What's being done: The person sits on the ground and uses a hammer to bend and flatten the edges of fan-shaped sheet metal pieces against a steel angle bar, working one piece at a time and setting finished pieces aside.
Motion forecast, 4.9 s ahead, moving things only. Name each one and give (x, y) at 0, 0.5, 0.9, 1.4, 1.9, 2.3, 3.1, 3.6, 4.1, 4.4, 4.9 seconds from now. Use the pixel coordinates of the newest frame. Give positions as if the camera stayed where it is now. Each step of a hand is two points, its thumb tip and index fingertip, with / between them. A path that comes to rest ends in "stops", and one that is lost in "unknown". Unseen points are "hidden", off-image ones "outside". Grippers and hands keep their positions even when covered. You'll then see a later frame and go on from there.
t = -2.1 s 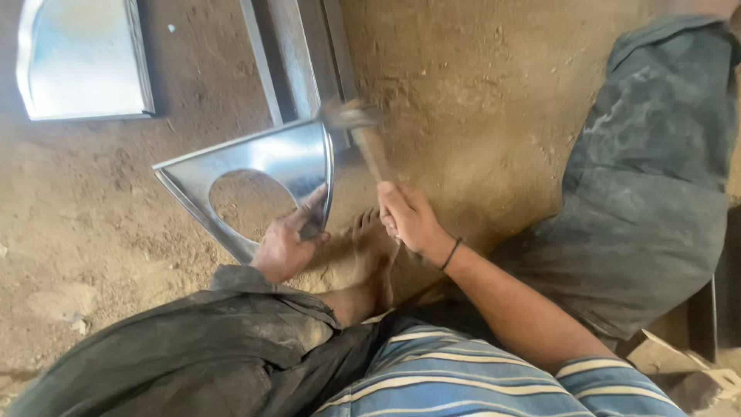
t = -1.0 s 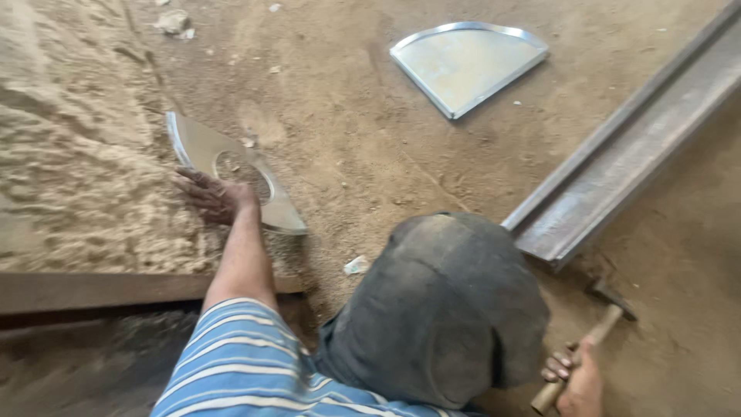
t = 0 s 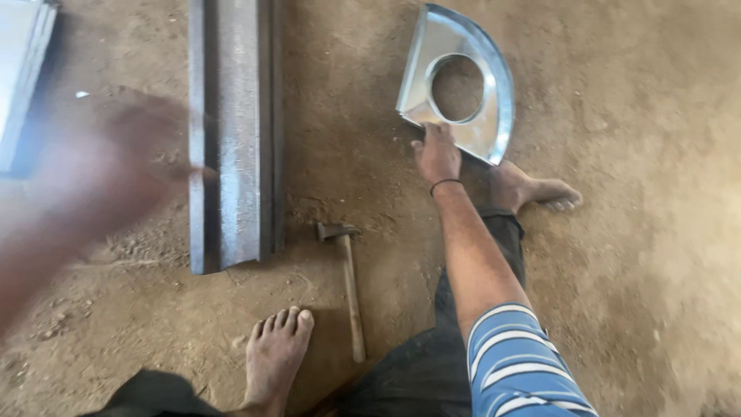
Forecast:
fan-shaped metal sheet with round hole: (456, 86) (351, 139) outside (143, 209) (228, 225) (197, 199) (199, 194) (214, 203) (227, 194) (242, 202) (254, 207)
long steel rail bar: (235, 133) (235, 133) (235, 133) (244, 48) (290, 66) (287, 109) (304, 173) stops
left hand: (304, 307)/(303, 287) (325, 248)/(308, 157) (149, 112)/(81, 92) (208, 203)/(186, 185) (270, 221)/(239, 202) (262, 171)/(206, 170) (245, 196)/(220, 191) (250, 187)/(224, 183) (275, 215)/(256, 209) (276, 224)/(251, 216) (286, 219)/(257, 214)
right hand: (404, 127)/(419, 100) (369, 128)/(377, 138) (290, 227)/(311, 204) (241, 230)/(269, 164) (286, 234)/(309, 161) (336, 239)/(343, 216) (341, 219)/(333, 223) (322, 213)/(317, 218) (308, 218)/(309, 217) (313, 220)/(314, 220) (342, 271)/(359, 265)

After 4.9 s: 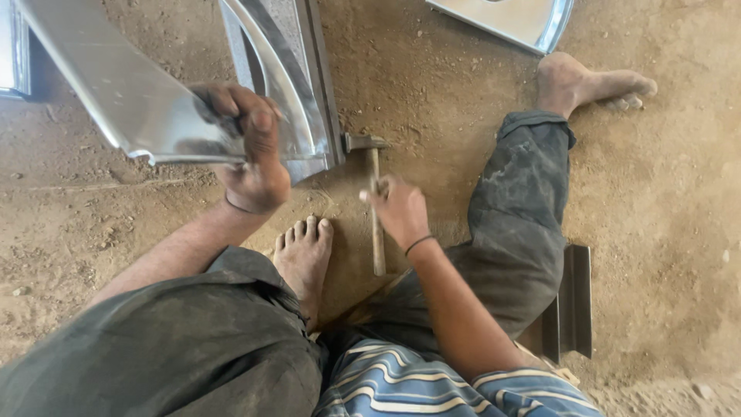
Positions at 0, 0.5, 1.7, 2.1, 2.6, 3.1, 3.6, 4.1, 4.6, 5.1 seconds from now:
wooden-handled hammer: (375, 191) (388, 189) (413, 164) (421, 176) (385, 184) (409, 168) (362, 192) (379, 202) (365, 190) (410, 183)
fan-shaped metal sheet with round hole: (185, 64) (191, 52) (177, 38) (174, 47) (176, 30) (184, 49) (175, 49) (187, 63) (192, 58) (193, 70)
left hand: (265, 108)/(232, 103) (269, 98)/(240, 102) (250, 100)/(213, 87) (247, 99)/(215, 86) (251, 113)/(211, 95) (247, 123)/(214, 107) (249, 138)/(211, 121) (249, 133)/(216, 114) (243, 133)/(208, 114) (248, 148)/(213, 129)
right hand: (353, 182)/(372, 177) (386, 238)/(395, 220) (399, 208)/(387, 228) (403, 211)/(387, 233) (388, 221)/(382, 239) (401, 219)/(390, 238) (383, 226)/(373, 250) (377, 231)/(371, 257) (380, 225)/(375, 241) (399, 221)/(384, 246)

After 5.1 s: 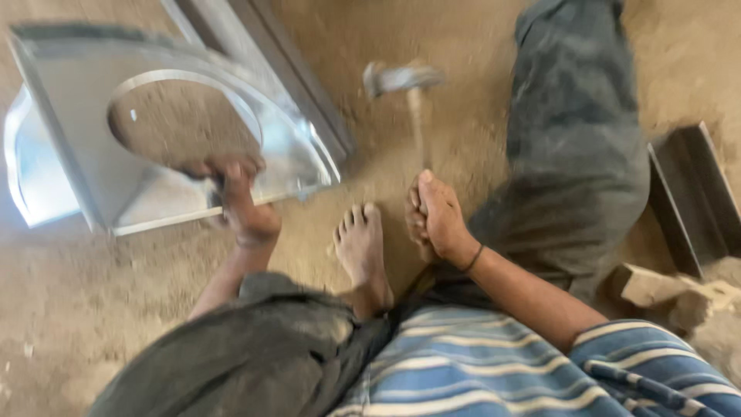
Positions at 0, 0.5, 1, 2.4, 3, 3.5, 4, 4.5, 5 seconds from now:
wooden-handled hammer: (418, 137) (386, 152) (402, 114) (425, 138) (412, 140) (375, 170) (403, 174) (397, 166) (403, 147)
fan-shaped metal sheet with round hole: (174, 130) (183, 125) (188, 135) (166, 138) (164, 142) (163, 145) (176, 105) (175, 133) (210, 142)
left hand: (243, 170)/(211, 167) (242, 169)/(216, 166) (239, 174)/(212, 165) (230, 167)/(214, 170) (241, 174)/(219, 174) (246, 181)/(219, 178) (202, 141)/(186, 132) (95, 191)/(159, 185) (187, 207)/(228, 193)
right hand: (422, 178)/(416, 207) (405, 187)/(409, 216) (418, 173)/(414, 197) (423, 183)/(417, 211) (409, 191)/(402, 218) (394, 198)/(398, 226) (397, 188)/(411, 206) (390, 193)/(401, 198) (401, 195)/(413, 192)

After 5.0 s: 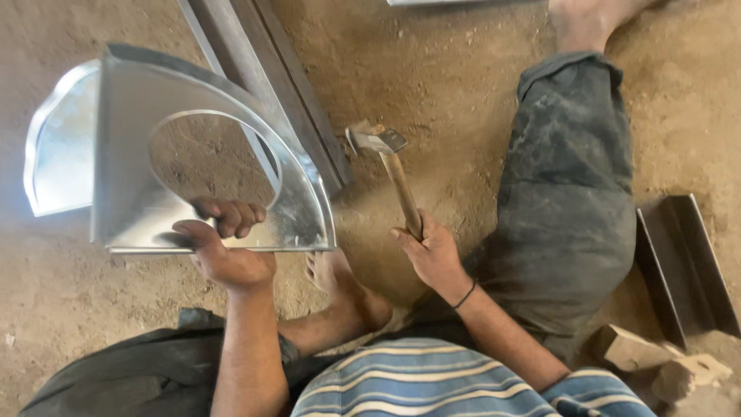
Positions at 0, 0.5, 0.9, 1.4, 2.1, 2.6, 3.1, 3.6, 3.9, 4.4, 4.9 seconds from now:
wooden-handled hammer: (399, 185) (433, 213) (411, 194) (377, 195) (382, 190) (366, 206) (381, 174) (392, 192) (381, 203) (355, 200) (393, 171)
fan-shaped metal sheet with round hole: (206, 164) (210, 165) (212, 164) (205, 163) (207, 163) (224, 174) (227, 181) (229, 179) (224, 179) (231, 183) (232, 186)
left hand: (171, 227)/(216, 215) (163, 227)/(212, 213) (165, 224)/(215, 211) (170, 227)/(212, 212) (167, 222)/(207, 210) (173, 223)/(214, 216) (165, 222)/(207, 220) (169, 224)/(211, 219) (163, 216)/(200, 215) (163, 222)/(207, 223) (161, 228)/(205, 225)
right hand: (393, 232)/(405, 230) (411, 244)/(407, 248) (405, 230)/(399, 242) (393, 224)/(391, 252) (392, 223)/(389, 252) (383, 228)/(385, 255) (389, 222)/(390, 246) (393, 224)/(388, 246) (388, 225)/(383, 250) (375, 232)/(380, 241) (397, 212)/(390, 240)

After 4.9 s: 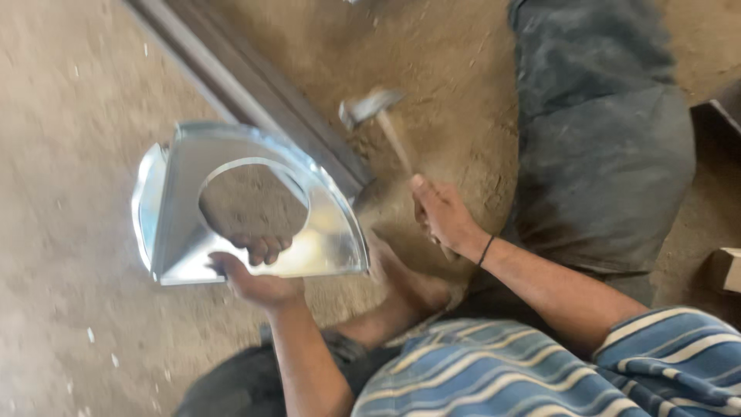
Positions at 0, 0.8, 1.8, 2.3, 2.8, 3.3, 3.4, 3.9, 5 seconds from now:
wooden-handled hammer: (397, 148) (379, 191) (380, 196) (394, 197) (390, 181) (405, 189) (365, 191) (390, 171) (386, 152)
fan-shaped metal sheet with round hole: (254, 208) (246, 209) (226, 206) (234, 209) (256, 211) (259, 220) (262, 219) (259, 219) (271, 230)
left hand: (206, 258)/(243, 247) (210, 264)/(245, 247) (209, 263)/(240, 242) (208, 260)/(232, 238) (206, 265)/(244, 250) (209, 269)/(249, 258) (207, 268)/(248, 256) (200, 270)/(243, 255) (209, 276)/(251, 268)
right hand: (414, 186)/(417, 215) (402, 206)/(410, 231) (403, 219)/(414, 245) (403, 216)/(414, 249) (411, 213)/(416, 242) (410, 220)/(407, 227) (396, 220)/(406, 226) (406, 201)/(413, 231) (412, 201)/(415, 223)

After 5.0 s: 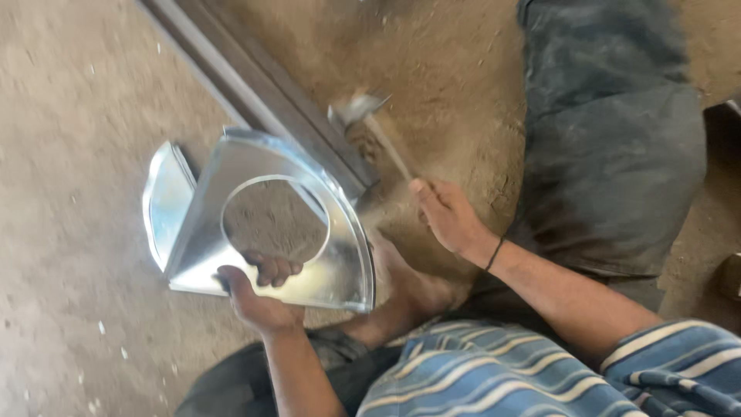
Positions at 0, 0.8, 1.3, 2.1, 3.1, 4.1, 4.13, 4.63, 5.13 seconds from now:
wooden-handled hammer: (391, 151) (381, 207) (379, 177) (395, 156) (398, 166) (397, 181) (386, 191) (383, 177) (374, 205)
fan-shaped metal sheet with round hole: (276, 226) (275, 231) (277, 234) (272, 231) (264, 227) (270, 234) (270, 236) (273, 237) (273, 242)
left hand: (213, 270)/(255, 263) (215, 270)/(255, 263) (215, 274)/(254, 267) (207, 280)/(250, 266) (214, 281)/(250, 261) (214, 286)/(249, 270) (214, 285)/(250, 270) (212, 291)/(253, 278) (205, 290)/(247, 274)
right hand: (416, 199)/(420, 222) (404, 216)/(417, 245) (401, 218)/(412, 233) (413, 193)/(416, 226) (413, 204)/(416, 233) (408, 208)/(419, 240) (407, 209)/(421, 241) (404, 213)/(410, 240) (390, 224)/(406, 253)

